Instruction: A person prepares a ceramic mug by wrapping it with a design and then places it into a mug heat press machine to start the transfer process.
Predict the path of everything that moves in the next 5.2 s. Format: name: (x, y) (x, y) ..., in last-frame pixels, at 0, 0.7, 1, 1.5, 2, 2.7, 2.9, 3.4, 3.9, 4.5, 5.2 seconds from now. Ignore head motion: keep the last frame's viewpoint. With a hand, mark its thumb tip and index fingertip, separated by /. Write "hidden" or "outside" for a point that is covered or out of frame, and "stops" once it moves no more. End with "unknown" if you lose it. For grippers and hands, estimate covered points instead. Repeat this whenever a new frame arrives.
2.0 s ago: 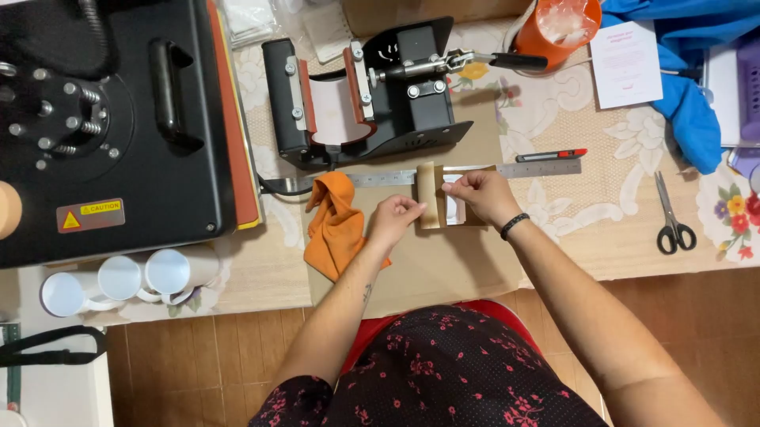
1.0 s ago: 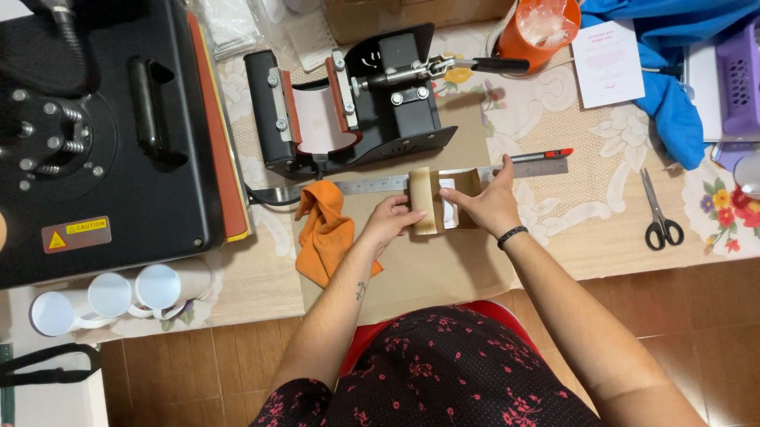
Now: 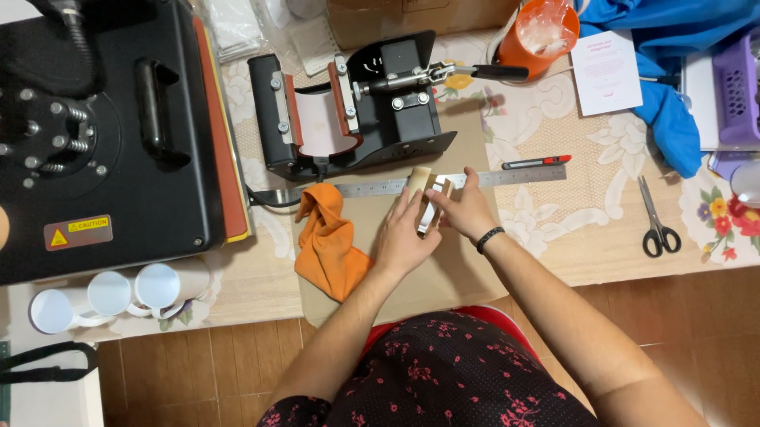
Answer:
white mug wrapped in tan sheet: (429, 203) (433, 206) (432, 206) (433, 205) (433, 205) (437, 198) (434, 199) (432, 199) (439, 191) (432, 186) (446, 179)
left hand: (436, 234)/(420, 191) (426, 238)/(413, 180) (427, 240)/(412, 181) (430, 234)/(418, 199) (428, 233)/(418, 199) (433, 225)/(417, 193) (431, 224)/(417, 200) (417, 197)/(406, 211) (424, 202)/(401, 216) (430, 198)/(403, 217) (441, 221)/(403, 226)
right hand: (418, 190)/(463, 173) (454, 220)/(461, 173) (443, 225)/(441, 178) (441, 222)/(443, 180) (443, 227)/(443, 182) (441, 218)/(446, 185) (443, 219)/(447, 185) (461, 234)/(478, 176) (470, 224)/(474, 201) (467, 229)/(458, 221) (456, 222)/(476, 166)

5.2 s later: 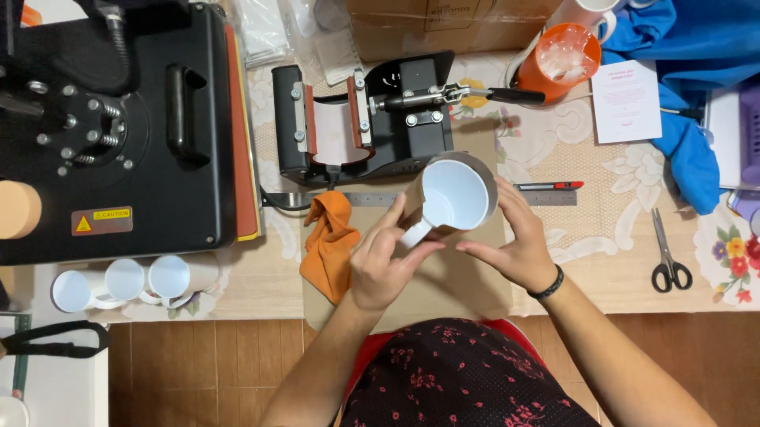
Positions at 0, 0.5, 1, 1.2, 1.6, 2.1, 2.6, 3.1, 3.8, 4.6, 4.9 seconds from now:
white mug wrapped in tan sheet: (451, 199) (452, 226) (454, 225) (458, 226) (460, 225) (407, 199) (374, 211) (402, 215) (404, 217) (344, 194) (346, 188)
left hand: (443, 241)/(405, 242) (423, 253)/(412, 261) (435, 255)/(436, 258) (439, 260)/(440, 260) (441, 259)/(442, 260) (405, 235)/(379, 231) (381, 234)/(352, 235) (385, 218)/(371, 230) (402, 232)/(373, 237) (354, 207)/(334, 205) (355, 198)/(333, 196)
right hand: (459, 242)/(482, 189) (463, 242)/(456, 179) (484, 207)/(474, 197) (495, 203)/(478, 201) (505, 201)/(481, 199) (511, 187)/(513, 163) (417, 233)/(415, 204) (411, 217)/(394, 205) (410, 225)/(395, 203) (431, 226)/(426, 218) (460, 212)/(454, 207)

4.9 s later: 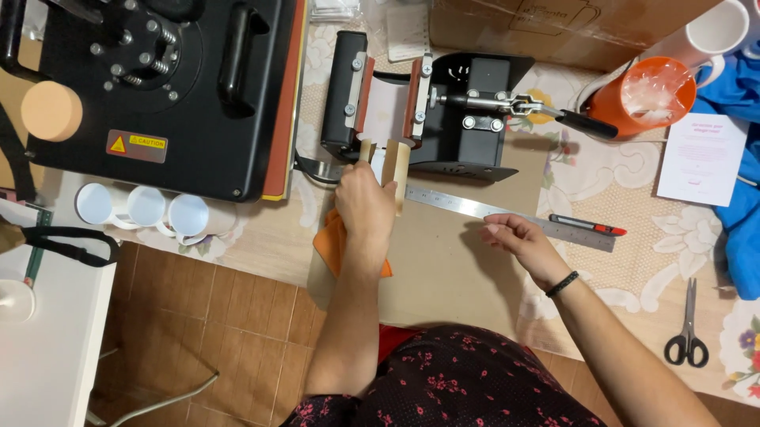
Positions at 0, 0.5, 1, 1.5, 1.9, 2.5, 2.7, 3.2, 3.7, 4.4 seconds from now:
white mug wrapped in tan sheet: (385, 174) (386, 167) (385, 153) (391, 136) (394, 121) (398, 113) (398, 108) (395, 100) (397, 93) (391, 96)
left hand: (391, 187)/(369, 179) (396, 179)/(373, 169) (396, 168)/(375, 158) (397, 150)/(376, 140) (396, 137)/(379, 125) (396, 128)/(378, 119) (395, 122)/(378, 115) (395, 116)/(378, 108) (397, 108)/(376, 86) (391, 109)/(374, 87)
right hand: (492, 228)/(487, 220) (494, 223)/(488, 215) (494, 222)/(488, 214) (500, 221)/(495, 214) (507, 220)/(501, 214) (508, 219)/(502, 212) (510, 217)/(505, 211) (555, 169)/(551, 159) (587, 129)/(583, 138) (591, 111)/(589, 118)

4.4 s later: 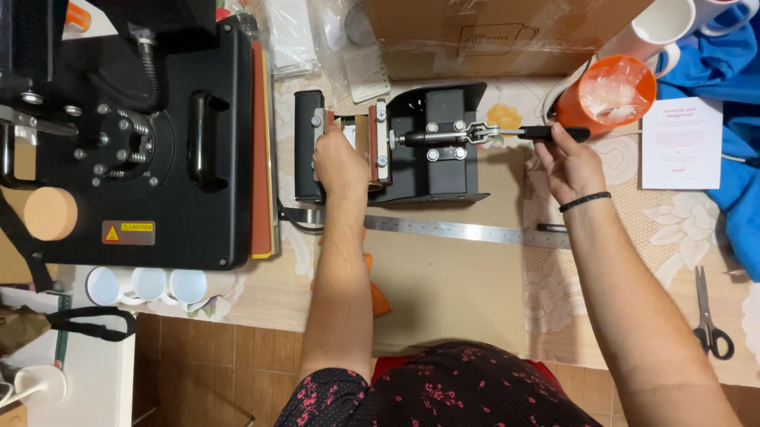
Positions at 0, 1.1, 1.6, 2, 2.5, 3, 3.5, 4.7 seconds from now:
mug press lever with black handle: (555, 134) (575, 125) (579, 123) (583, 122) (589, 113) (533, 95) (435, 111) hidden
left hand: (359, 156)/(339, 140) (359, 155)/(347, 139) (345, 147)/(344, 135) (350, 140)/(351, 135) (349, 141)/(347, 131) (345, 142)/(344, 133) (342, 142)/(339, 139) (440, 99)/(412, 80)
right hand: (555, 123)/(556, 128) (565, 113)/(587, 115) (571, 116)/(593, 117) (570, 115)/(602, 113) (569, 110)/(618, 99) (504, 105)/(548, 75) (435, 119)/(441, 87) (401, 129)/(400, 120)

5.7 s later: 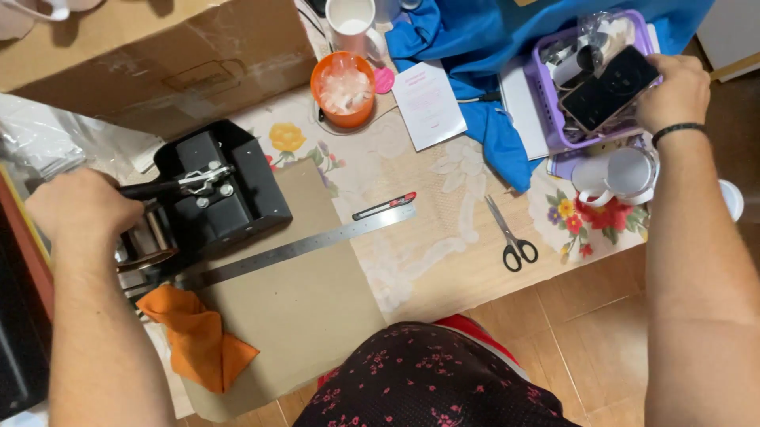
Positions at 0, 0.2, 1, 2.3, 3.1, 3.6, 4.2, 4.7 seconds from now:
left hand: (138, 212)/(106, 202) (136, 212)/(112, 210) (147, 209)/(109, 209) (137, 209)/(103, 204) (143, 222)/(111, 214) (149, 229)/(110, 226) (137, 218)/(104, 213) (138, 212)/(101, 206)
right hand: (658, 93)/(650, 55) (663, 89)/(648, 55) (701, 80)/(670, 49) (433, 262)/(425, 247) (647, 75)/(651, 51) (674, 70)/(646, 72) (691, 91)/(689, 78) (606, 115)/(619, 101)

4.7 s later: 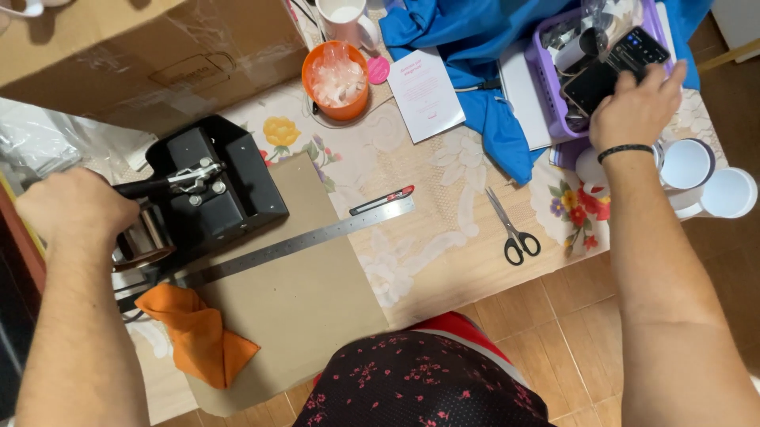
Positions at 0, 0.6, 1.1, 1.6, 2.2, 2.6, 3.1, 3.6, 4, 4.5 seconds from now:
mug press lever with black handle: (135, 189) (138, 188) (154, 176) stops
left hand: (131, 207)/(94, 201) (107, 190)/(113, 185) (130, 179)/(139, 182) (124, 180)/(137, 184) (122, 181)/(130, 191) (121, 184)/(126, 195) (122, 185)/(128, 194) (120, 179)/(127, 192) (125, 181)/(133, 187) (123, 182)/(128, 192)
right hand: (610, 96)/(624, 81) (350, 247)/(344, 219) (352, 248)/(362, 209) stops

